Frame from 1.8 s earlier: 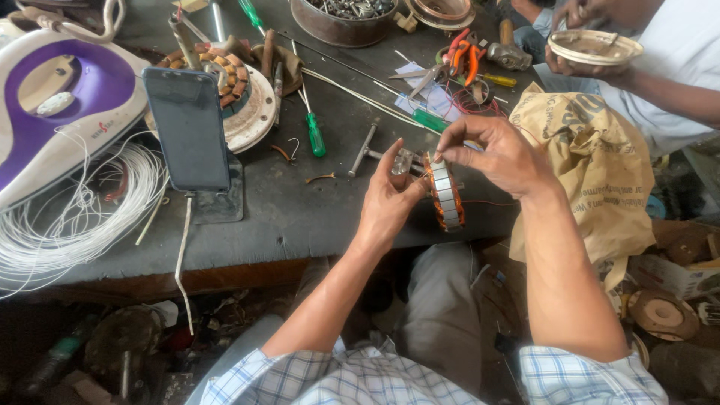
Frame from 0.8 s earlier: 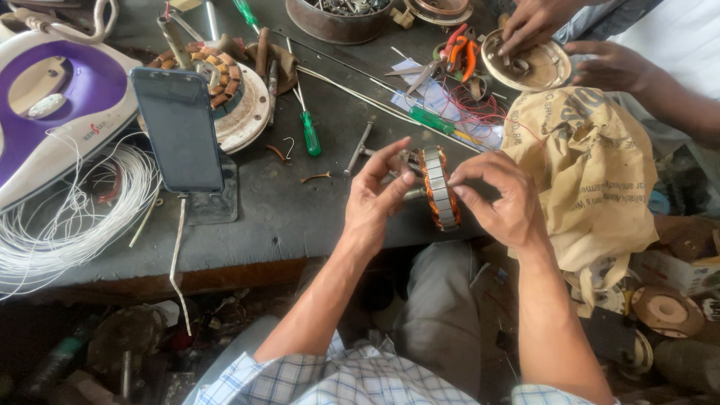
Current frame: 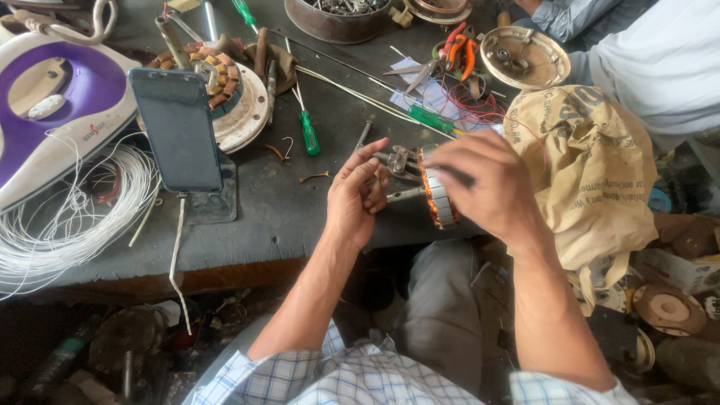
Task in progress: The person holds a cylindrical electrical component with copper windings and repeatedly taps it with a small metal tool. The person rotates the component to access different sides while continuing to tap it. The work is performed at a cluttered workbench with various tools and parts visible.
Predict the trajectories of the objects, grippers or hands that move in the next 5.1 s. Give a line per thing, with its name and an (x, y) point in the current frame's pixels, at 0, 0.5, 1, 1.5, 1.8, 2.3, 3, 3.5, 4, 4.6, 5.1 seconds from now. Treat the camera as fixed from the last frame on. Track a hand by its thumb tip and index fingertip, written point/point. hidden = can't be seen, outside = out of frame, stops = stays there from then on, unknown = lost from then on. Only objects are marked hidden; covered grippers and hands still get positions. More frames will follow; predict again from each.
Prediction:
left hand: (374, 163)/(383, 143) (385, 174)/(373, 134) (427, 180)/(391, 139) (428, 179)/(392, 134) (428, 184)/(396, 135) (424, 178)/(397, 143) (423, 181)/(398, 145) (421, 180)/(395, 145) (422, 179)/(393, 149) (415, 181)/(396, 131) (402, 176)/(401, 146)
right hand: (435, 173)/(432, 161) (395, 166)/(392, 161) (434, 150)/(431, 143) (445, 162)/(449, 155) (447, 158)/(449, 148) (445, 173)/(445, 162) (435, 165)/(434, 157) (424, 159)/(426, 151) (451, 164)/(454, 157) (452, 184)/(454, 179) (454, 186)/(454, 177)

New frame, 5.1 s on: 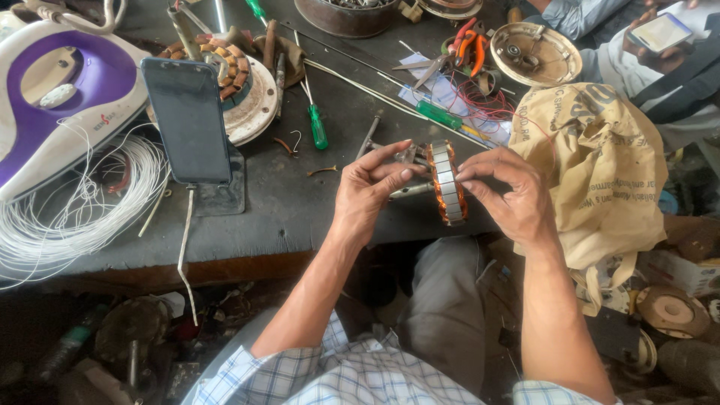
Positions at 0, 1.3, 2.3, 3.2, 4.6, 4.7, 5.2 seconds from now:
left hand: (410, 172)/(409, 142) (419, 180)/(388, 125) (437, 177)/(399, 131) (429, 178)/(407, 150) (393, 190)/(391, 127) stops
right hand: (462, 184)/(462, 175) (412, 172)/(407, 161) (454, 163)/(459, 155) (457, 166)/(458, 155) (434, 203)/(465, 145) (431, 209)/(460, 146) (446, 214)/(463, 152)

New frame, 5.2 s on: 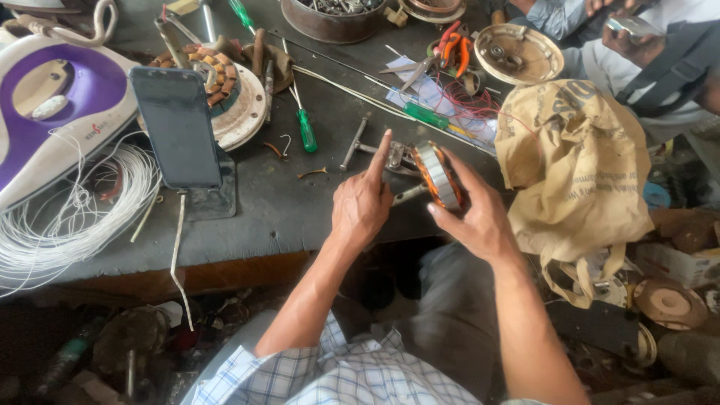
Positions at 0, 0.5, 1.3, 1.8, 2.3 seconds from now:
cylindrical motor stator with copper windings: (436, 178) (447, 165) (431, 164) stops
left hand: (382, 191)/(381, 130) (379, 182)/(372, 127) (369, 186)/(364, 128) (370, 185)/(368, 133) (371, 185)/(368, 134)
right hand: (431, 208)/(445, 148) (434, 176)/(468, 135) (456, 154)/(453, 144) (441, 165)/(444, 158) (446, 166)/(446, 160)

